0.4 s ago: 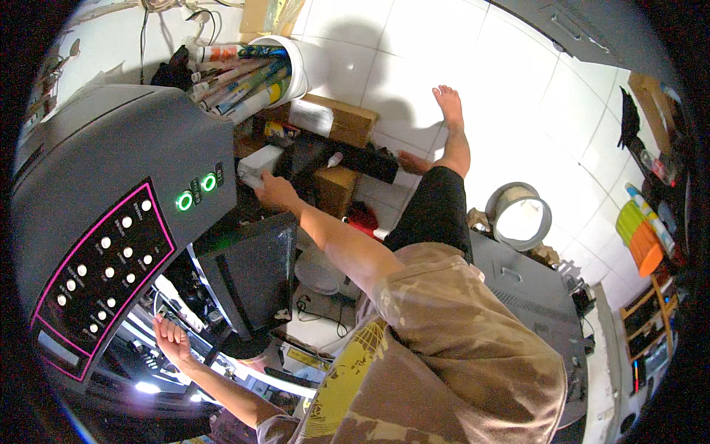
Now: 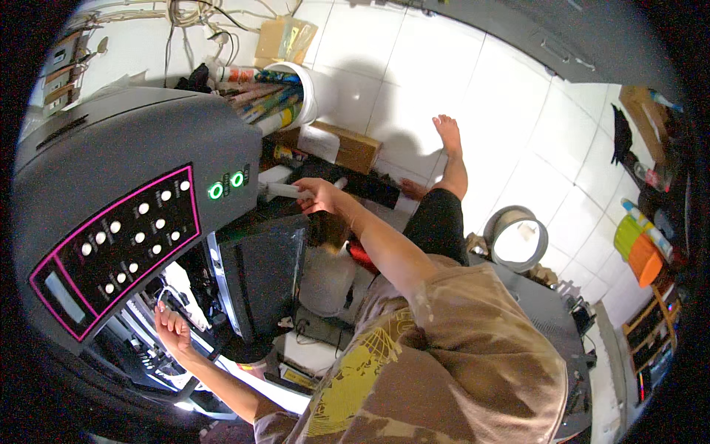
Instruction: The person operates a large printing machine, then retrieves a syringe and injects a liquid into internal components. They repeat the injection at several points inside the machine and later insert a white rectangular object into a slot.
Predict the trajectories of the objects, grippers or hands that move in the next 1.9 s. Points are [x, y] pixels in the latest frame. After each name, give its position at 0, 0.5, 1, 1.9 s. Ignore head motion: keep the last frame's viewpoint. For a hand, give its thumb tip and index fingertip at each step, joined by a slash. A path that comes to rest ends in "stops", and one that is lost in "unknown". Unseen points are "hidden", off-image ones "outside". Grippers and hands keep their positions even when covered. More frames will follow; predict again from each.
large clear plastic syringe: [285, 191] [341, 173] [208, 314] [158, 288]
thin clear ink tube: [163, 293] [167, 282] [154, 248] [156, 275]
left hand: [154, 308]/[159, 305] [160, 294]/[163, 291] [150, 251]/[154, 251] [150, 268]/[152, 266]
right hand: [298, 185]/[292, 188] [373, 173]/[347, 163] [222, 324]/[208, 301] [164, 295]/[153, 275]

